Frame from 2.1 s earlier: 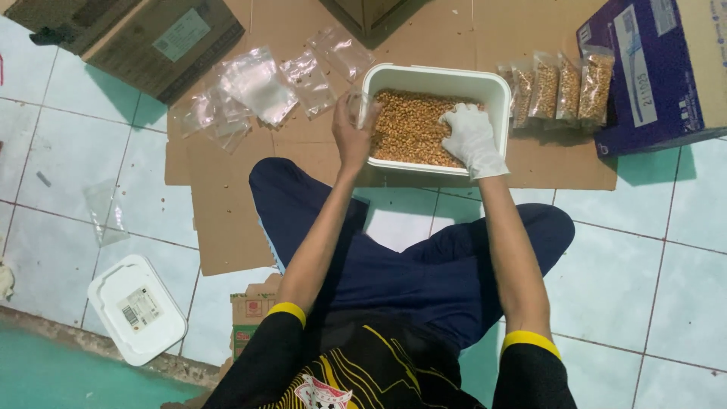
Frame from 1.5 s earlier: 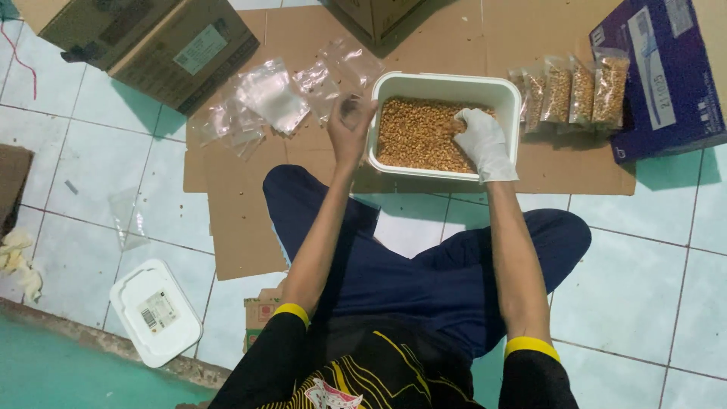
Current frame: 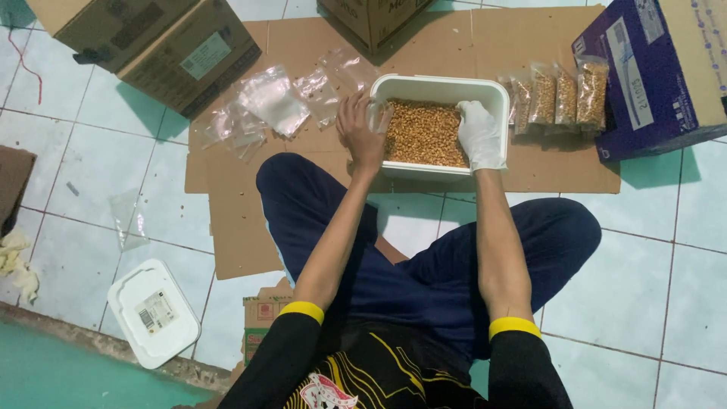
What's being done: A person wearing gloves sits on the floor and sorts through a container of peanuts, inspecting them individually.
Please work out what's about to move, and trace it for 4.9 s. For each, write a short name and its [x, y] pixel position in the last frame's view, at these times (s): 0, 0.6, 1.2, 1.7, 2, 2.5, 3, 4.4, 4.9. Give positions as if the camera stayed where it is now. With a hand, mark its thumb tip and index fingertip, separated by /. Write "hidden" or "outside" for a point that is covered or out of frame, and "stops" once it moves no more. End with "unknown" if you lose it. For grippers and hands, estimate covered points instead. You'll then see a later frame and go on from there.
right hand: [465, 114]/[455, 108] [464, 113]/[455, 109] [428, 140]/[437, 120] [439, 133]/[441, 127] [440, 127]/[445, 124] [455, 119]/[452, 120] [436, 141]/[443, 129] [434, 142]/[434, 135] [431, 128]/[438, 123]

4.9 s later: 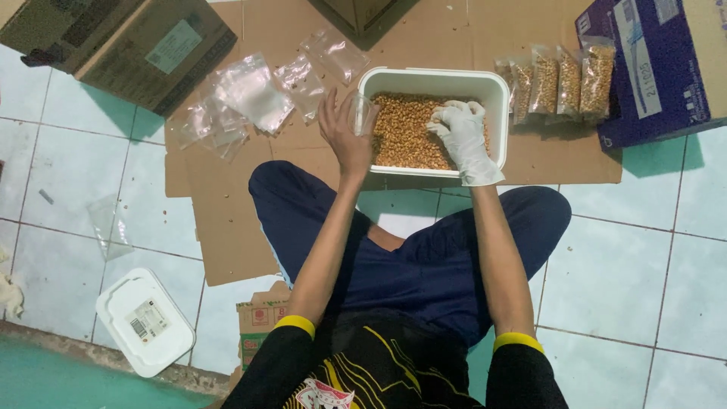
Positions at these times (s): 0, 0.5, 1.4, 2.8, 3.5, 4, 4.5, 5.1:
small clear plastic bag: [363, 115] [364, 112] [364, 113] [364, 114] [361, 113] [342, 113] [338, 109] [357, 116]
left hand: [382, 107]/[357, 91] [381, 106]/[357, 90] [381, 110]/[360, 92] [378, 113]/[359, 92] [381, 108]/[357, 89] [360, 98]/[347, 94] [366, 103]/[346, 94] [371, 109]/[349, 94]
right hand: [422, 127]/[430, 122] [422, 129]/[432, 126] [411, 111]/[414, 105] [376, 110]/[382, 103] [422, 143]/[441, 113] [438, 131]/[434, 114] [433, 119]/[439, 111] [433, 117]/[436, 110]

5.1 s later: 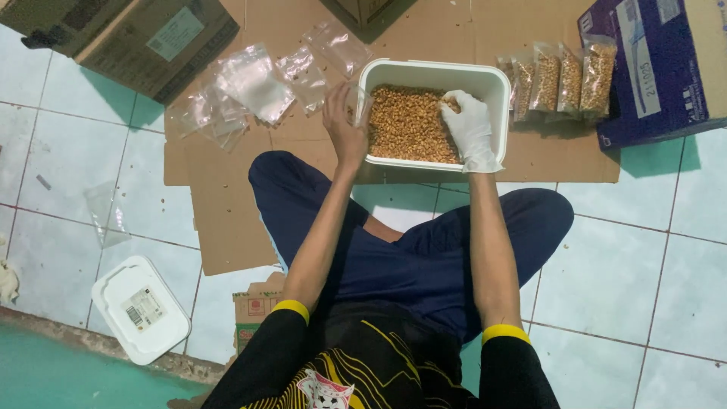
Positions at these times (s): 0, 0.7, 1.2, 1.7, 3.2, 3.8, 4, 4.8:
left hand: [375, 100]/[353, 85] [377, 106]/[356, 87] [381, 105]/[356, 84] [385, 105]/[358, 81] [383, 106]/[358, 81] [385, 107]/[359, 82] [383, 108]/[359, 82] [378, 115]/[357, 82]
right hand: [436, 111]/[439, 103] [441, 109]/[442, 104] [435, 130]/[439, 117] [432, 125]/[439, 122] [427, 109]/[434, 103] [383, 99]/[386, 90] [380, 102]/[380, 90] [364, 103]/[367, 76]

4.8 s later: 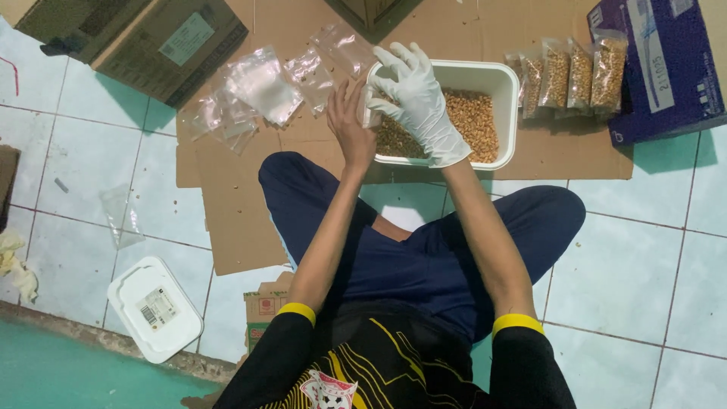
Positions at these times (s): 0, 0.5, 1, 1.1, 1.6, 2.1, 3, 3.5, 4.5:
right hand: [369, 104]/[371, 77] [416, 133]/[418, 116] [448, 129]/[449, 114] [450, 128]/[448, 116] [453, 123]/[452, 115] [454, 111]/[452, 110] [441, 125]/[447, 118] [447, 114]/[450, 113] [444, 123]/[450, 118]

